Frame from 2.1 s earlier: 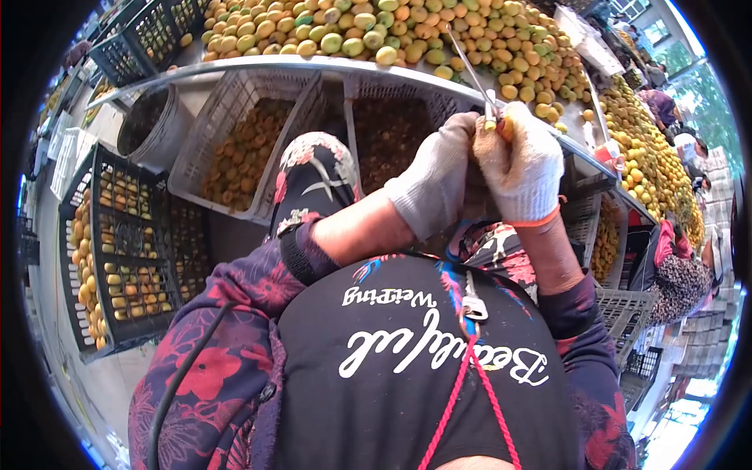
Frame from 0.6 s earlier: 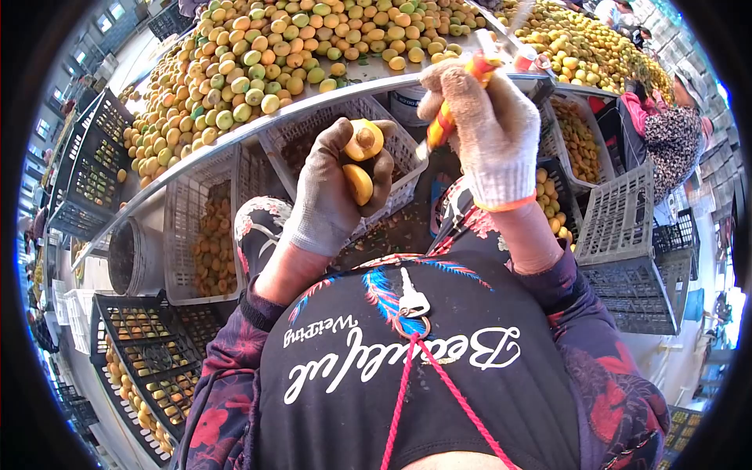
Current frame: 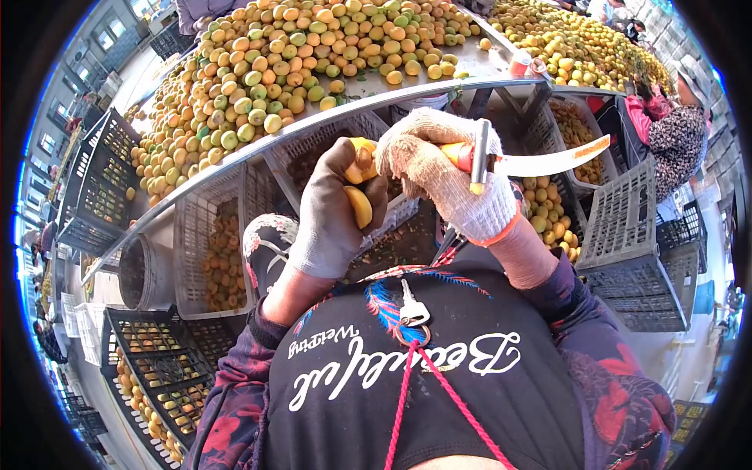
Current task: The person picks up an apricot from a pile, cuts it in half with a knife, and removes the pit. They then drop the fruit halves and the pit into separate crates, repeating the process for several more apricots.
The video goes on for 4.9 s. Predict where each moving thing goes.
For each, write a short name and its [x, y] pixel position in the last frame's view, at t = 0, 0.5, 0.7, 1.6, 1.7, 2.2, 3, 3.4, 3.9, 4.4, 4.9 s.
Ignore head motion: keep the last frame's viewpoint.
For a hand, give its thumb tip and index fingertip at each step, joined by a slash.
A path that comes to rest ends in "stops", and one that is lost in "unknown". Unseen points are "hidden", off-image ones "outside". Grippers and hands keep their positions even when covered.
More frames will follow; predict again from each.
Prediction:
curved knife with orange handle: [484, 160] [459, 137] [435, 125] [459, 130] [465, 133] [408, 138] [357, 130] [361, 137] [368, 137] stops
yellow-orange apricot: [358, 179] [365, 172] [331, 183] hidden hidden hidden hidden hidden hidden hidden hidden
yellow-green apricot: hidden hidden hidden hidden hidden [308, 90] [339, 142] [343, 144] [342, 142] [333, 121] [342, 108]
left hand: [343, 137]/[375, 152] [347, 131]/[384, 140] [328, 144]/[329, 148] [305, 104]/[293, 102] [302, 103]/[295, 98] [305, 96]/[320, 81] [355, 166]/[352, 133] [362, 161]/[349, 134] [348, 174]/[360, 135] [342, 134]/[343, 106] [345, 111]/[355, 94]
right hand: [396, 152]/[392, 162] [426, 110]/[421, 131] [399, 110]/[395, 123] [428, 119]/[419, 131] [436, 122]/[429, 131] [405, 150]/[413, 149] [352, 148]/[364, 155] [351, 157]/[364, 160] [385, 131]/[399, 185] [365, 161]/[366, 175] [361, 156]/[357, 169]

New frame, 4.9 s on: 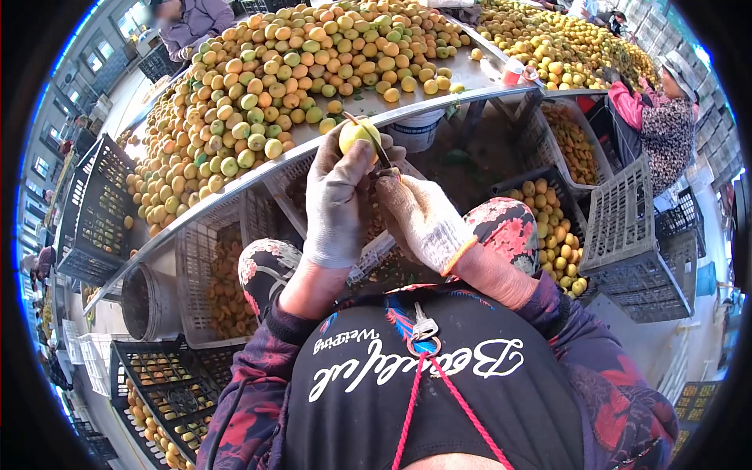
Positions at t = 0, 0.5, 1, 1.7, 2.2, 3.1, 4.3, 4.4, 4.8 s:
curved knife with orange handle: [387, 170] [406, 167] [408, 166] [413, 168] [402, 176] [430, 118] [470, 113] [498, 107] [513, 147]
yellow-green apricot: [358, 139] [371, 137] [390, 142] [397, 142] [387, 150] hidden [369, 181] [376, 184] [387, 182]
left hand: [364, 143]/[369, 123] [377, 141]/[375, 120] [391, 139]/[405, 141] [384, 135]/[407, 148] [366, 134]/[393, 145] [413, 162]/[410, 129] [356, 148]/[391, 148] [365, 152]/[400, 150] [377, 152]/[404, 147]
right hand: [380, 187]/[374, 198] [397, 182]/[394, 204] [400, 186]/[399, 188] [407, 181]/[408, 184] [399, 187]/[406, 184] [416, 137]/[411, 145] [418, 134]/[432, 139] [440, 125]/[439, 134] [435, 128]/[425, 147]

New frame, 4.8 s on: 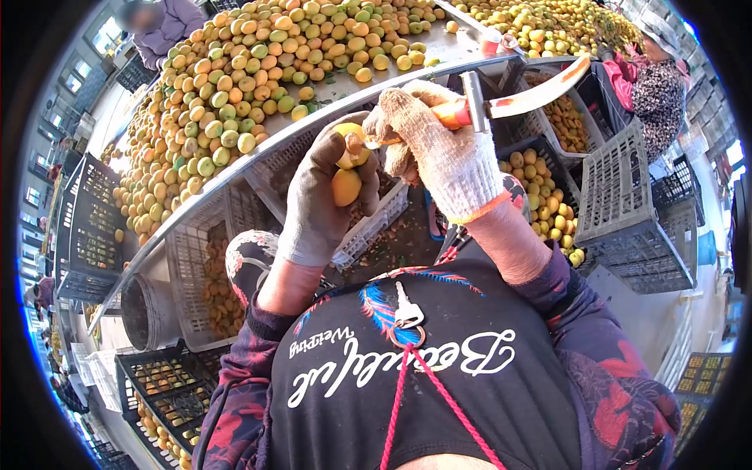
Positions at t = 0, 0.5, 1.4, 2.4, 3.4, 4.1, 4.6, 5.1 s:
curved knife with orange handle: [477, 109] [491, 121] [467, 106] [427, 117] [442, 109] [438, 158] [410, 145] [527, 112]
yellow-green apricot: [348, 163] [348, 155] [348, 160] [346, 159] [348, 164] [309, 174] [281, 182] [169, 263]
left hand: [333, 133]/[364, 125] [353, 138]/[366, 119] [341, 136]/[361, 130] [329, 135]/[360, 117] [333, 130]/[358, 127] [358, 150]/[374, 138] [259, 155]/[282, 144] [155, 245]/[153, 245]
right hand: [383, 98]/[377, 120] [406, 92]/[399, 136] [385, 87]/[380, 122] [392, 104]/[392, 117] [397, 101]/[394, 120] [369, 169]/[379, 156] [368, 132]/[372, 129] [479, 108]/[470, 113]

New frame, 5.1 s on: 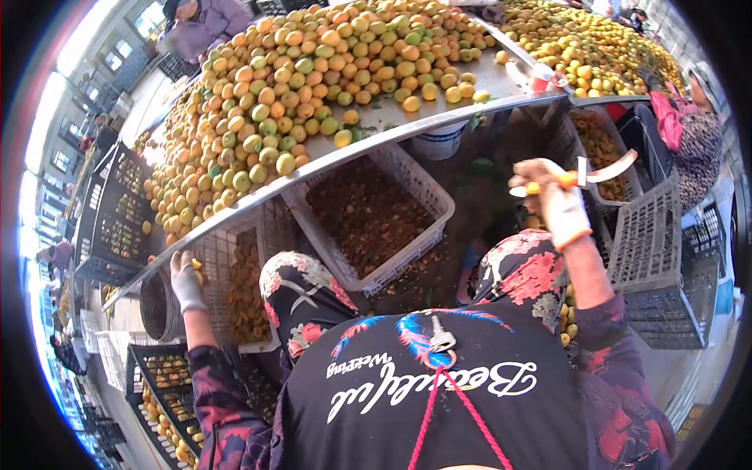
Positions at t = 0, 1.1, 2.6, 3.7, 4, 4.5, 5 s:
curved knife with orange handle: [578, 177] [467, 154] [452, 210] [420, 228] [418, 214] [431, 163] [431, 190]
pale yellow-green apricot: hidden [338, 155] [371, 188] [392, 191] [399, 169] [398, 98] [403, 153]
left hand: [184, 252]/[181, 250] [336, 174]/[342, 129] [377, 215]/[384, 158] [372, 187]/[405, 180] [358, 147]/[415, 169] [355, 87]/[431, 111] [355, 135]/[439, 162]
right hand: [531, 168]/[521, 171] [472, 180]/[467, 185] [466, 234]/[457, 295] [414, 253]/[422, 240] [420, 233]/[434, 225] [420, 192]/[426, 174] [424, 217]/[436, 204]

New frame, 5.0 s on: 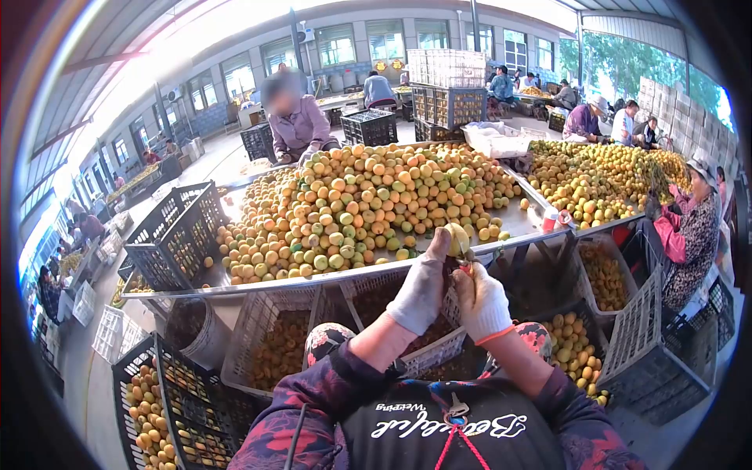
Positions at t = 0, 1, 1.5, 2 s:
curved knife with orange handle: [463, 263] [500, 228] [478, 236] [488, 243]
pale yellow-green apricot: [456, 240] [481, 261] [459, 269] [441, 274]
left hand: [443, 229]/[468, 247] [488, 270]/[486, 236] [468, 254]/[488, 259] [434, 251]/[458, 254]
right hand: [459, 272]/[464, 273] [486, 235]/[479, 249] [469, 248]/[476, 251] [465, 260]/[478, 257]

